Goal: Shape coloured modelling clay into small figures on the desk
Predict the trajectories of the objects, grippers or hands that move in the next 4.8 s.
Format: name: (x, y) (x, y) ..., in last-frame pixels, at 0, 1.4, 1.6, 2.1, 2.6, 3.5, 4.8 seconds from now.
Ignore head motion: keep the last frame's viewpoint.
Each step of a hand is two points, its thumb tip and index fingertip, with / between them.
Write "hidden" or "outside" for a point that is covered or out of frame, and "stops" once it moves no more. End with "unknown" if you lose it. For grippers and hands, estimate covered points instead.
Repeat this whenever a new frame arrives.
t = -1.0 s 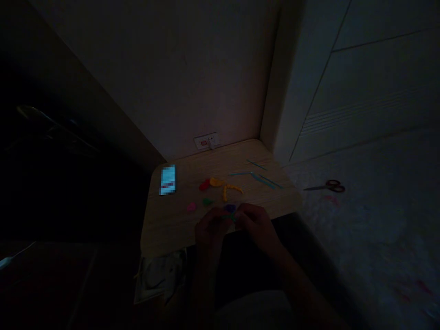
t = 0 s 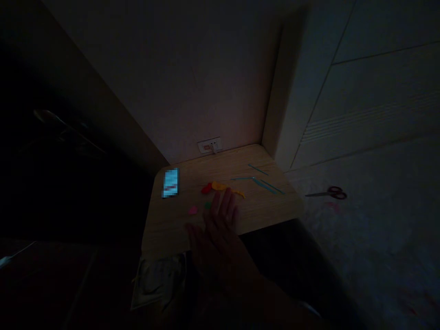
green clay piece: hidden (230, 219) (230, 219) (215, 217) (227, 214) (227, 220) (239, 212)
right hand: (196, 260)/(190, 226) (232, 221)/(232, 219) (233, 220)/(233, 221) (261, 195)/(260, 198) (237, 209)/(236, 211) (234, 220)/(231, 221) (242, 212)/(238, 212)

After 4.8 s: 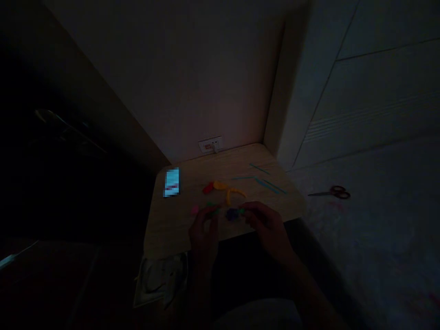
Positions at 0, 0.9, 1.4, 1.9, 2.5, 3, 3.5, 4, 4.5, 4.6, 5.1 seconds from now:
small green clay leaf: (217, 211) (223, 198) stops
left hand: (217, 212)/(216, 208) (222, 200)/(222, 195) (242, 214)/(244, 212) (236, 214)/(232, 210) (238, 216)/(239, 218) (237, 217)/(236, 220) (236, 219)/(235, 220) (238, 218)/(236, 215) (240, 220)/(232, 210) (244, 223)/(235, 209) (241, 223)/(237, 213)
right hand: (244, 212)/(240, 211) (247, 210)/(250, 206) (243, 216)/(246, 213) (240, 216)/(241, 214) (237, 219)/(242, 218) (240, 217)/(240, 217) (239, 220)/(239, 220) (239, 217)/(239, 220) (241, 219)/(241, 215) (242, 218)/(243, 216) (244, 215)/(242, 215)

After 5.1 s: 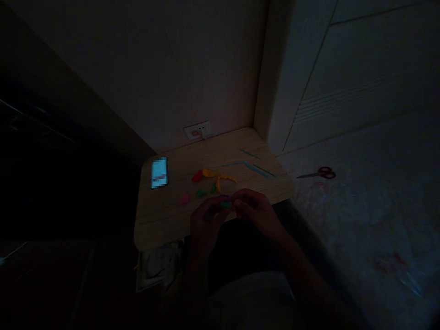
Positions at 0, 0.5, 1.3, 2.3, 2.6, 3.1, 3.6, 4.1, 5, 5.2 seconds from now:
green clay piece: (226, 204) (235, 206) (233, 211) (229, 213) (230, 210) (235, 206) stops
smartphone: (159, 172) (159, 172) (159, 172) (159, 172) (159, 172) (159, 173) (159, 174) (156, 190) (157, 206) (156, 207)
left hand: (230, 209)/(225, 200) (239, 209)/(234, 204) (234, 216)/(233, 211) (229, 213)/(230, 212) (217, 208)/(217, 202) (168, 175)/(155, 167) (167, 178)/(156, 166) (165, 194)/(148, 188) (166, 213)/(149, 209) (173, 213)/(162, 210)
right hand: (231, 202)/(231, 202) (240, 205)/(239, 203) (233, 216)/(238, 218) (230, 219)/(229, 224) (233, 215)/(234, 221) (236, 209)/(238, 217) (237, 210)/(239, 216) (238, 209)/(238, 215) (234, 210)/(236, 216) (234, 208)/(237, 216)

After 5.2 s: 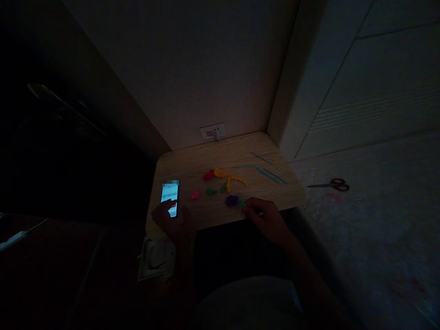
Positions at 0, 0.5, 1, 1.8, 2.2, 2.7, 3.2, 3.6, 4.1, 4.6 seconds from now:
left hand: (184, 206)/(175, 202) (246, 205)/(245, 204) (243, 210)/(245, 205) (240, 208)/(240, 205) (243, 206)/(242, 208) (245, 208)/(244, 207) (241, 204)/(241, 206) (246, 207)/(241, 207) (243, 205)/(240, 206) (241, 204)/(238, 205)
right hand: (244, 208)/(246, 217) (248, 209)/(247, 212) (245, 212)/(248, 222) (245, 208)/(245, 208) (247, 207)/(246, 208) (247, 208)/(246, 208) (246, 206)/(246, 206) (246, 203)/(247, 205) (247, 205)/(245, 204) (246, 206)/(243, 204)

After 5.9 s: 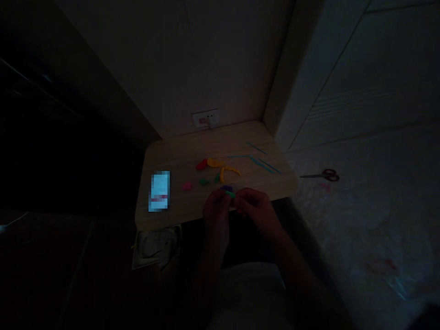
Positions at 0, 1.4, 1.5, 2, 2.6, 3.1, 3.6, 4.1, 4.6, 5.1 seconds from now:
green clay piece: (231, 194) (237, 194) (236, 194) (246, 188) hidden hidden (246, 188) stops
teal plastic clay knife: (261, 165) (261, 165) (261, 165) (261, 165) (261, 165) (262, 165) (258, 168) (264, 177) (266, 188) (267, 193)
left hand: (230, 195)/(226, 195) (232, 195)/(232, 193) (238, 196)/(233, 195) (248, 207)/(254, 201) (252, 210)/(253, 187) (252, 211)/(253, 189) (249, 213)/(250, 190) (248, 210)/(247, 191) (248, 209)/(249, 193) (248, 211)/(251, 196)
right hand: (233, 200)/(235, 202) (237, 197)/(240, 200) (237, 198)/(241, 200) (249, 187)/(249, 192) (267, 172)/(269, 169) (266, 168)/(266, 166) (263, 166)/(264, 167) (270, 178)/(268, 181) (267, 190)/(264, 191) (270, 193)/(269, 200)

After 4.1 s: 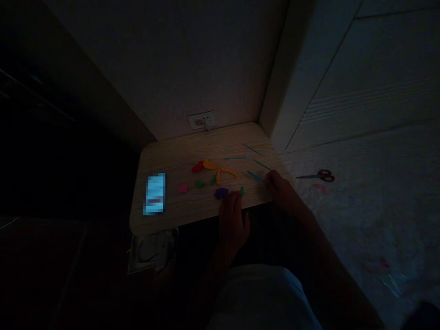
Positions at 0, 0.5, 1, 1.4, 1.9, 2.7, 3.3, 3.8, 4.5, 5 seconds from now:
teal plastic clay knife: (261, 179) (263, 190) (264, 195) (261, 199) (257, 201) (257, 193) (257, 192) (256, 191) (255, 188) (255, 188)
left hand: (245, 212)/(244, 193) (245, 211)/(247, 195) (245, 213)/(248, 198) (243, 213)/(245, 204) (242, 212)/(243, 194) (244, 212)/(242, 191) (243, 212)/(243, 193) (244, 213)/(246, 195) (245, 212)/(244, 193) (245, 212)/(243, 192)
right hand: (267, 179)/(265, 182) (264, 191)/(261, 193) (267, 195)/(266, 201) (265, 199)/(262, 205) (261, 200)/(257, 203) (261, 191)/(259, 194) (262, 189)/(259, 191) (260, 189)/(259, 193) (259, 187)/(258, 191) (259, 186)/(258, 190)

